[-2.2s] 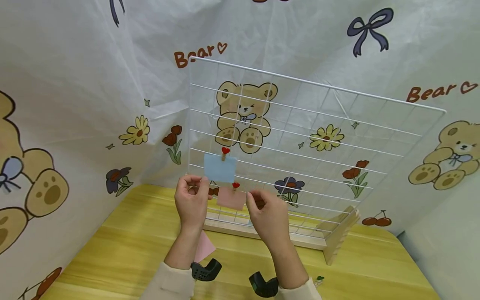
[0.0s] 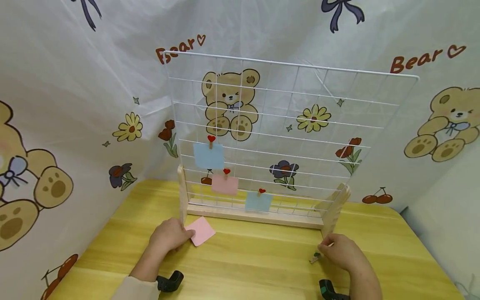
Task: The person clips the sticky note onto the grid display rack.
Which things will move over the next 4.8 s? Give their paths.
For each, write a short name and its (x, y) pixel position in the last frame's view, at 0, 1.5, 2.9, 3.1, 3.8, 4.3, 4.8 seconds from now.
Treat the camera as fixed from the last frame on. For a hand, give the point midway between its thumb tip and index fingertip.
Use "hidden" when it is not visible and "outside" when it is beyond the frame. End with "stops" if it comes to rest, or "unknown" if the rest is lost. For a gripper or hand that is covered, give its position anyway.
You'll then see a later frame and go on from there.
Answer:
pink sticky note: (200, 231) (207, 230) (222, 199) (227, 195) (243, 188) (255, 182) (258, 179)
wooden clip with green decoration: (316, 257) (312, 258) (305, 252) (304, 252) (305, 249) (303, 248) (301, 247)
left hand: (190, 239) (200, 225) (214, 201) (219, 199) (236, 192) (247, 186) (251, 183)
right hand: (323, 250) (315, 253) (309, 250) (309, 249) (310, 246) (308, 246) (306, 245)

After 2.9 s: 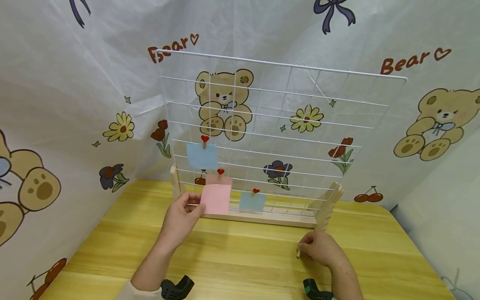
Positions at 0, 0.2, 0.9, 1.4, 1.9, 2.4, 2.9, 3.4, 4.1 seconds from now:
pink sticky note: (216, 199) (221, 195) (238, 188) (250, 182) (254, 179) (253, 179) (255, 178) stops
wooden clip with green decoration: (299, 251) (298, 251) (298, 248) (296, 247) (294, 247) (292, 243) (288, 237) (283, 230) (272, 196)
left hand: (208, 202) (213, 199) (230, 192) (241, 186) (245, 183) stops
right hand: (303, 249) (302, 248) (303, 245) (301, 245) (299, 244) (298, 241) (295, 237) (290, 230) (279, 198)

